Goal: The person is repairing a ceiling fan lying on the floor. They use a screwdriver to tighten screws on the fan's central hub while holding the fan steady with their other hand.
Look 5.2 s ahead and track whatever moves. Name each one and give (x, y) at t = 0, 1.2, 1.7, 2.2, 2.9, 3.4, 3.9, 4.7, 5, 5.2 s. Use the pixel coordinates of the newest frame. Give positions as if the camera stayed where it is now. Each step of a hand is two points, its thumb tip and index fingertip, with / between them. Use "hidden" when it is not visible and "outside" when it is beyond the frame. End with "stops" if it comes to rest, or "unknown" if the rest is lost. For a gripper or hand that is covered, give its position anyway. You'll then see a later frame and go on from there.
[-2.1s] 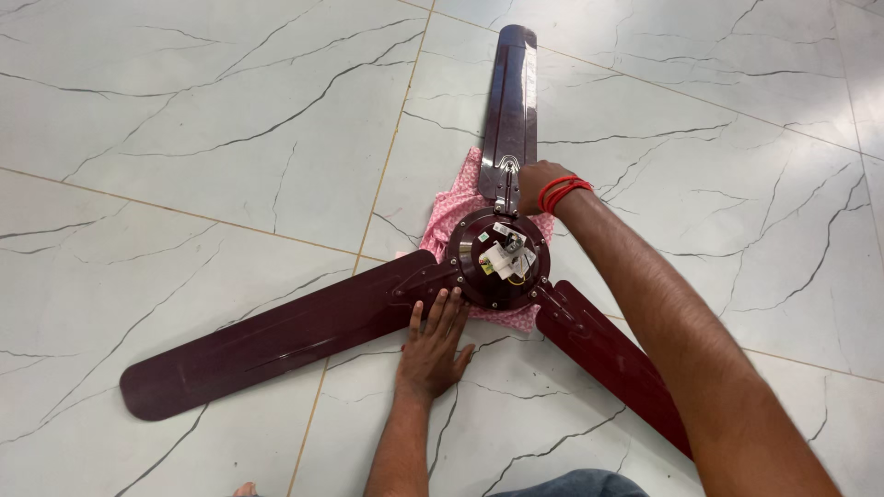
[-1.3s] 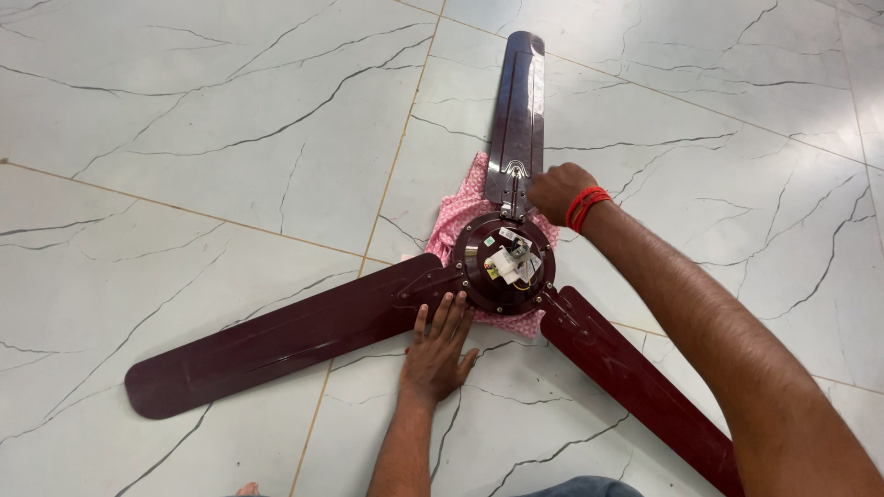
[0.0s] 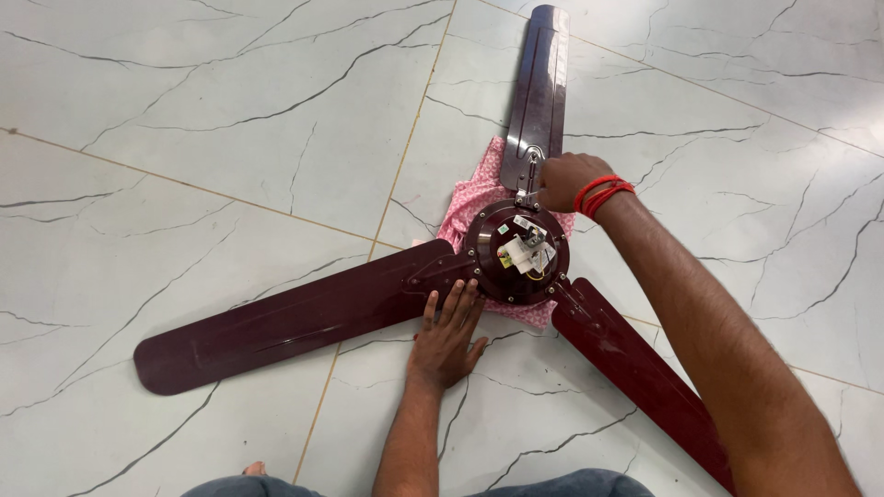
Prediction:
screwdriver with clear handle and red cap: hidden hidden hidden hidden hidden (538, 196) hidden hidden (526, 192) (577, 213)
right hand: (553, 197)/(565, 204) (542, 194)/(549, 194) (544, 189)/(548, 189) (539, 194)/(550, 201) (542, 194)/(546, 193) (538, 193)/(547, 204) (536, 205)/(540, 197) (534, 197)/(558, 208) (523, 183)/(549, 185) (580, 214)/(578, 212)

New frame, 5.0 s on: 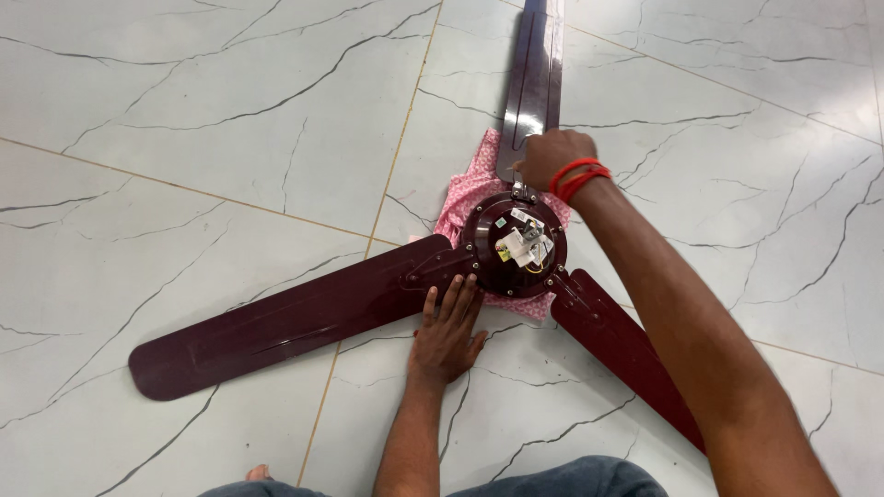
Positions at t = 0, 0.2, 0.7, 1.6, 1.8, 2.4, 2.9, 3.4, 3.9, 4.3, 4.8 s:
screwdriver with clear handle and red cap: (522, 178) (576, 200) (605, 259) (597, 265) (596, 263) (591, 262) (572, 270) (580, 273) (569, 271) stops
right hand: (520, 169)/(545, 170) (579, 201)/(577, 199) (603, 257)/(627, 236) (596, 266)/(614, 236) (591, 259)/(611, 239) (584, 264)/(594, 241) (588, 263)/(608, 266) (580, 273)/(606, 290) (586, 274)/(598, 276) (581, 276)/(595, 274) (577, 275)/(599, 277)

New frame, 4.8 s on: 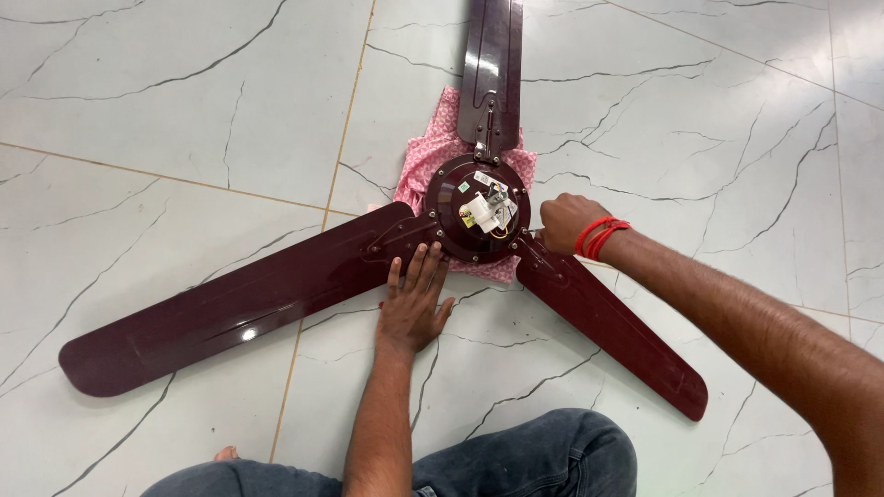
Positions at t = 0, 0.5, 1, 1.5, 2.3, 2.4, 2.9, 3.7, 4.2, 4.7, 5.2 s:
screwdriver with clear handle and red cap: (540, 231) (537, 228) (534, 231) (541, 232) (558, 245) (554, 247) (553, 247) (547, 233) (545, 240) stops
right hand: (544, 234)/(566, 235) (552, 231)/(563, 231) (542, 232)/(561, 234) (534, 230)/(559, 244) (559, 245)/(574, 231) (553, 248)/(565, 233) (552, 246)/(568, 227) (537, 230)/(561, 219) (533, 241)/(551, 216) (539, 238)/(557, 227) (537, 229)/(565, 239)

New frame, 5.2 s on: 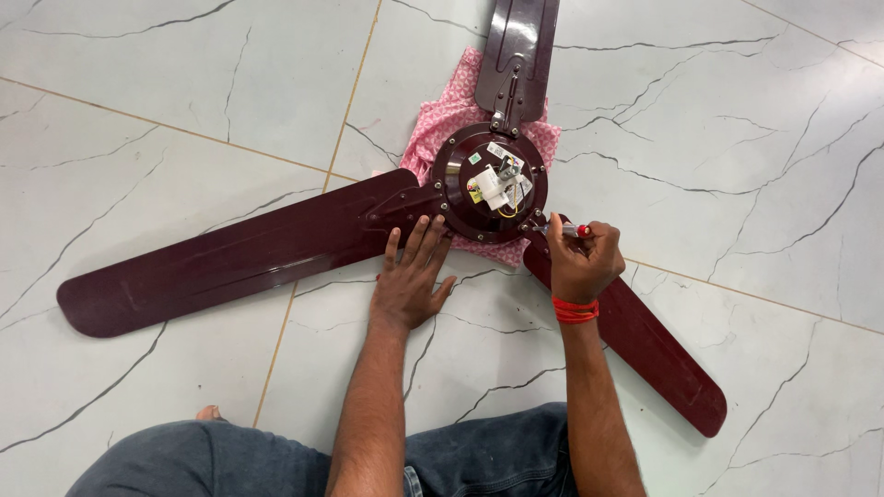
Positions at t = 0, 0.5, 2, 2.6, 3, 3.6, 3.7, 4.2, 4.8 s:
screwdriver with clear handle and red cap: (564, 231) (558, 228) (557, 228) (557, 231) (559, 232) (550, 230) (550, 227) (562, 223) (577, 216)
right hand: (553, 215)/(583, 228) (557, 228)/(570, 200) (556, 232)/(565, 210) (549, 230)/(574, 215) (544, 226)/(574, 222) (547, 233)/(565, 213) (544, 228)/(559, 215) (547, 222)/(579, 215) (573, 213)/(600, 204)

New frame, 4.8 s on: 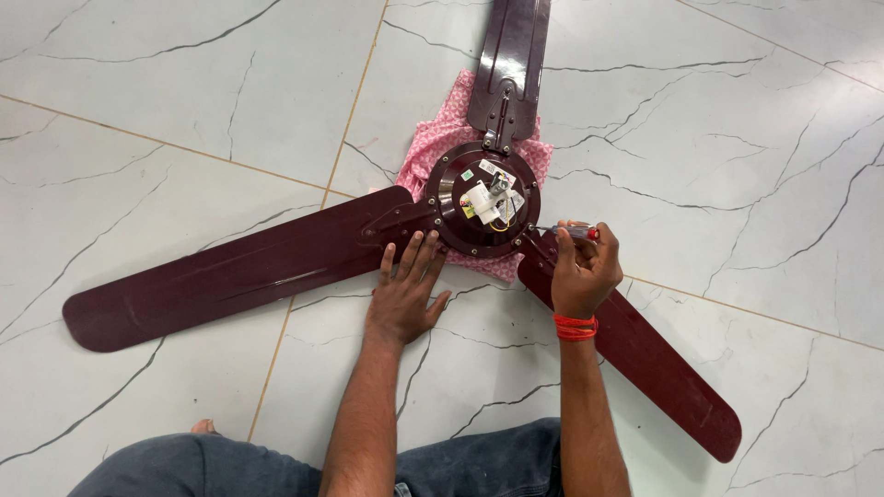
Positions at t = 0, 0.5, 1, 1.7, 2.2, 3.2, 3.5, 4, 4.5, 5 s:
screwdriver with clear handle and red cap: (568, 231) (557, 224) (570, 222) (569, 224) (565, 233) (495, 219) (455, 206) (456, 208) (452, 218) (454, 222)
left hand: (450, 294)/(442, 249) (450, 294)/(442, 249) (451, 294)/(444, 249) (449, 293)/(442, 248) (450, 294)/(443, 248) (382, 270)/(354, 181) (387, 222)/(352, 189) (382, 222)/(366, 177) (404, 280)/(406, 192) (387, 256)/(411, 193)
right hand: (563, 228)/(590, 219) (554, 227)/(588, 199) (559, 219)/(593, 203) (553, 214)/(588, 213) (556, 232)/(586, 211) (491, 217)/(515, 197) (450, 207)/(469, 181) (449, 210)/(464, 191) (445, 223)/(454, 212) (456, 229)/(470, 225)

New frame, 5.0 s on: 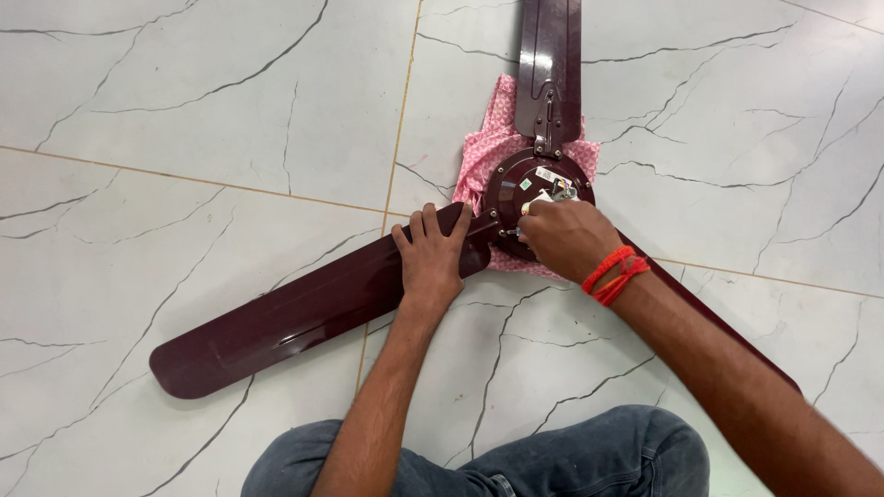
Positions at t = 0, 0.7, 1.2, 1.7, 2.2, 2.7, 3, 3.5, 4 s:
screwdriver with clear handle and red cap: (519, 233) (511, 228) (506, 228) (495, 219) (510, 226) stops
right hand: (523, 240)/(536, 235) (521, 229)/(542, 227) (530, 230)/(543, 230) (516, 228)/(526, 226) (520, 228)/(534, 222) (515, 227)/(530, 223) (509, 233)/(516, 235) (518, 228)/(523, 218) (514, 231)/(534, 229)

